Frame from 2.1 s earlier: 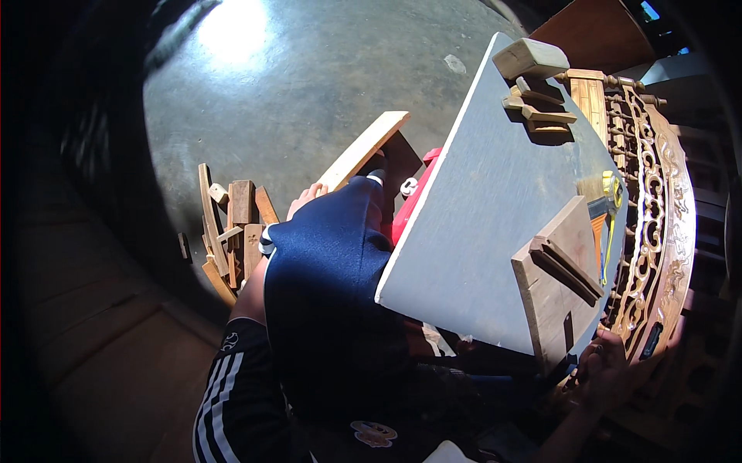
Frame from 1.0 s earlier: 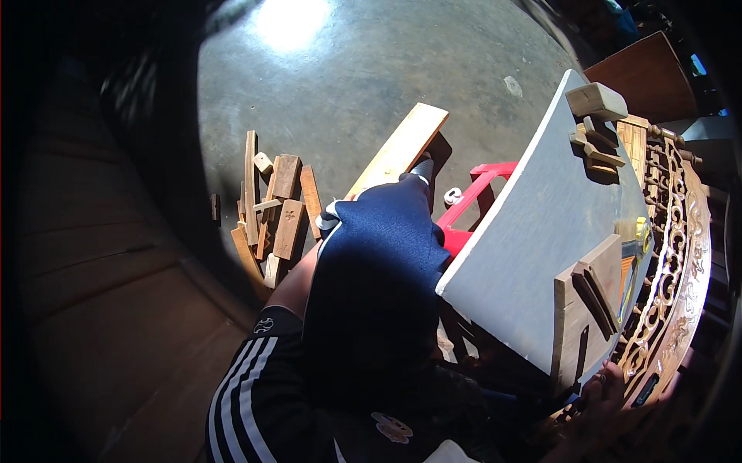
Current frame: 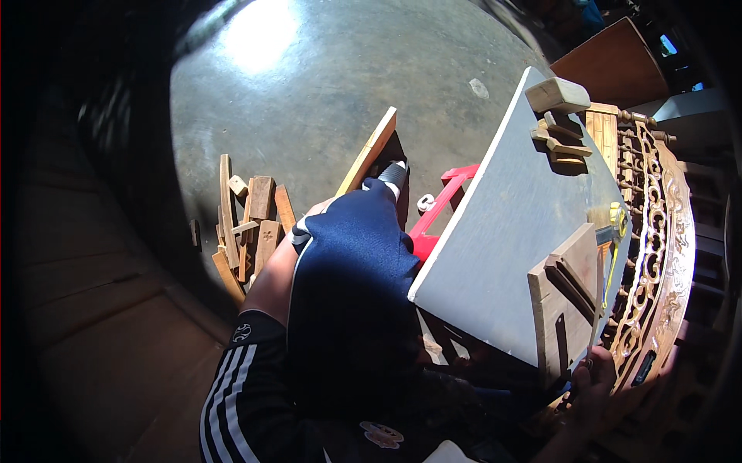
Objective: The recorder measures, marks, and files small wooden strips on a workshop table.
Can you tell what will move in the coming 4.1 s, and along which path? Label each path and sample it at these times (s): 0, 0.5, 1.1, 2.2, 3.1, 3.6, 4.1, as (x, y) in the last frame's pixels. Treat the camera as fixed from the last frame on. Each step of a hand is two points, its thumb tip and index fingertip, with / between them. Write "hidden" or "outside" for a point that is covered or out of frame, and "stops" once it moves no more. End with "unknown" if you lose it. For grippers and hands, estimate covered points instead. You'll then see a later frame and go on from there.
light wooden plank: (365, 160) (378, 159) (406, 159) stops
long flat metal file: (599, 289) (597, 295) (578, 300) (636, 321) (646, 275) (635, 264) (632, 254)
thin dark wooden strips: (573, 287) (573, 287) (573, 287) (573, 287) (569, 296) (553, 282) (560, 274)
left hand: (268, 255)/(266, 244) (269, 259)/(267, 247) (288, 201)/(290, 187) (639, 270)/(679, 240) (576, 308)/(585, 286) (499, 273)/(533, 230) (526, 251)/(528, 238)
right hand: (578, 371)/(589, 351) (578, 370)/(588, 352) (574, 360)/(587, 339) (614, 354)/(644, 324) (628, 340)/(644, 311) (619, 345)/(627, 318) (609, 333)/(624, 320)

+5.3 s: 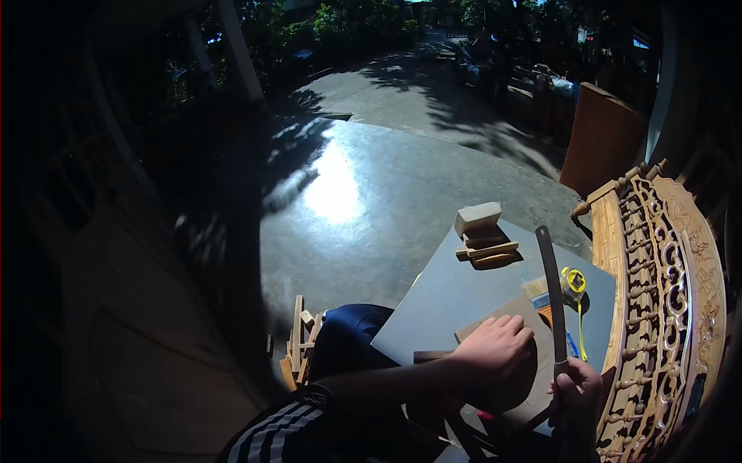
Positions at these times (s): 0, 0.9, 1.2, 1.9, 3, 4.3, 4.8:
long flat metal file: (556, 307) (536, 338) (519, 326) (530, 340) (526, 326) stops
thin dark wooden strips: (438, 357) (439, 356) (418, 350) (426, 353) (430, 354) (440, 358) (442, 358)
left hand: (526, 352)/(528, 334) (519, 339)/(511, 326) (509, 332)/(507, 317) (510, 337)/(506, 326) (517, 343)/(513, 333) (521, 352)/(519, 336) (522, 351)/(522, 335)
right hand: (561, 379)/(559, 368) (557, 392)/(565, 401) (542, 381)/(549, 363) (544, 398)/(550, 382) (531, 392)/(539, 376) (540, 390)/(544, 378) (539, 392)/(544, 379)

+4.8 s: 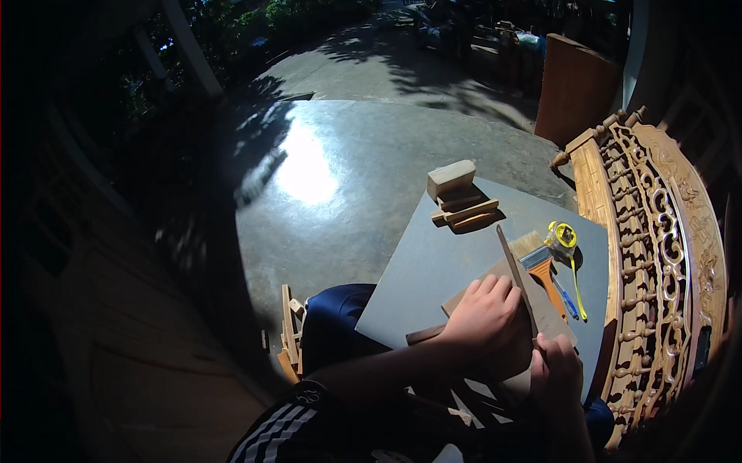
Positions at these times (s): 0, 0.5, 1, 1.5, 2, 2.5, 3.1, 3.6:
light wooden plank: (384, 268) (384, 268) (384, 268) (384, 268) hidden hidden hidden (395, 285)
long flat metal file: (519, 287) (519, 285) (522, 287) (525, 287) (515, 287) (514, 290) (525, 293) (566, 293)
thin dark wooden strips: (429, 333) (431, 331) (434, 330) (436, 332) (425, 334) (421, 333) (467, 329) (467, 329)
left hand: (513, 316)/(510, 299) (515, 310)/(509, 297) (512, 311)/(509, 297) (515, 316)/(516, 300) (512, 310)/(500, 301) (512, 306)/(501, 296) (316, 282)/(314, 278) (385, 312)/(383, 300)
right hand: (537, 357)/(540, 343) (544, 352)/(546, 337) (549, 352)/(553, 334) (544, 352)/(555, 325) (531, 347)/(542, 338) (532, 345)/(540, 342) (544, 353)/(551, 348) (578, 358)/(580, 356)

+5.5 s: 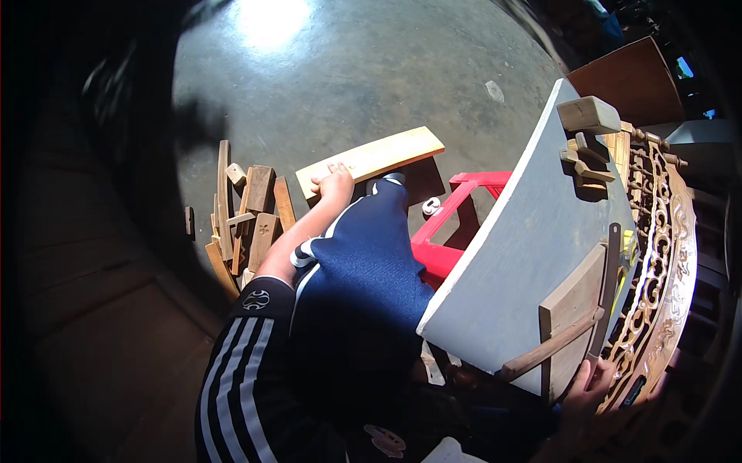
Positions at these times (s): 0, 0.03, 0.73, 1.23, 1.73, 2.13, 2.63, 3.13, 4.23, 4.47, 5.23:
light wooden plank: (371, 159) (373, 159) (374, 167) (370, 169) (362, 174) (387, 169) stops
long flat metal file: (610, 295) (610, 295) (612, 292) (615, 287) (598, 284) (588, 281) (587, 285) (585, 315) (585, 308) (581, 302) (576, 290)
thin dark wooden strips: (554, 344) (554, 344) (554, 344) (554, 344) (554, 344) (554, 344) (554, 344) (558, 307) (574, 345) stops
left hand: (338, 182)/(338, 162) (338, 183)/(338, 164) (325, 181)/(337, 156) (376, 185)/(402, 144) (374, 185)/(391, 164) (325, 225)/(322, 203) (313, 128)/(319, 72) (562, 306)/(586, 278) outside/(615, 457) unknown
right hand: (588, 366)/(595, 362) (588, 366)/(596, 363) (589, 363)/(595, 360) (595, 362)/(598, 359) (587, 350)/(585, 346) (574, 353)/(573, 352) (567, 350)/(575, 348) (548, 358)/(560, 346) (553, 362)/(558, 355) (554, 362)/(561, 357) (551, 359)/(559, 350)

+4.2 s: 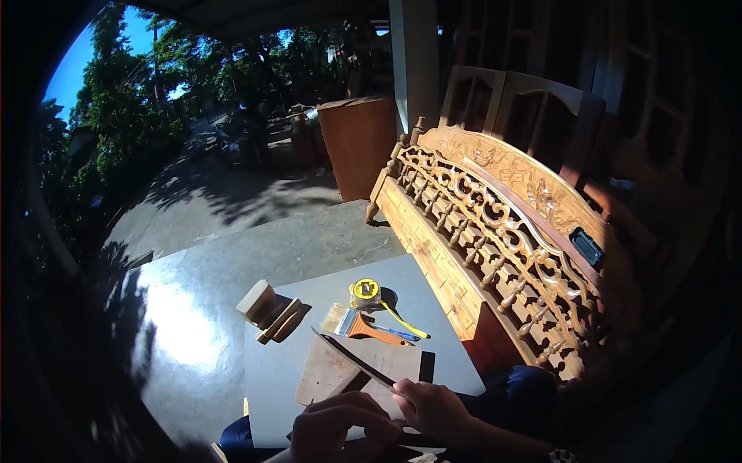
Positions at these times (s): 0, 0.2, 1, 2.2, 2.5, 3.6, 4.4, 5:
long flat metal file: (359, 362) (364, 360) (345, 363) (357, 369) (386, 374) (377, 369) (362, 362) (385, 373)
thin dark wooden strips: (354, 384) (354, 384) (354, 384) (312, 428) (317, 419) (313, 417) (313, 419) (319, 417)
left hand: (384, 440)/(392, 428) outside/(379, 461) (332, 377)/(327, 372) (348, 378)/(339, 369) (352, 375)/(342, 363) (352, 375)/(341, 366) (348, 375)/(337, 366) (354, 376)/(343, 368)
right hand: (397, 400)/(401, 392) (403, 398)/(407, 389) (391, 401)/(393, 390) (417, 397)/(414, 395) (439, 403)/(443, 405) (428, 400)/(433, 400) (418, 391)/(421, 391) (432, 408)/(438, 409)

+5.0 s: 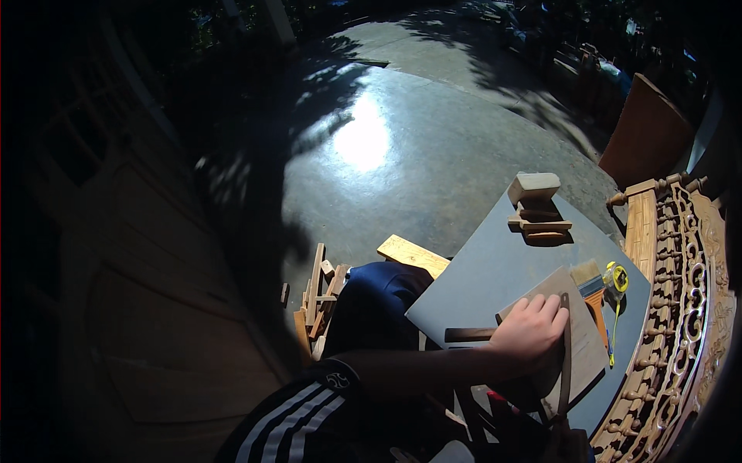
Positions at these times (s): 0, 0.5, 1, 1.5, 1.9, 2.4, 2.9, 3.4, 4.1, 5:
long flat metal file: (567, 361) (565, 341) (558, 335) (561, 329) (562, 361) (563, 368) (560, 341) (559, 341) (561, 363) (567, 325)
thin dark wooden strips: (475, 335) (474, 333) (461, 339) (466, 335) (467, 332) (469, 333) (466, 321) (465, 319) (471, 321) (481, 316)
right hand: (557, 424)/(558, 429) (558, 410)/(560, 413) (553, 401)/(557, 405) (554, 394)/(557, 400) (555, 426)/(557, 434) (554, 430)/(556, 440) (543, 404)/(552, 398) (541, 403)/(549, 394) (547, 428)/(555, 422) (561, 388)/(564, 379)

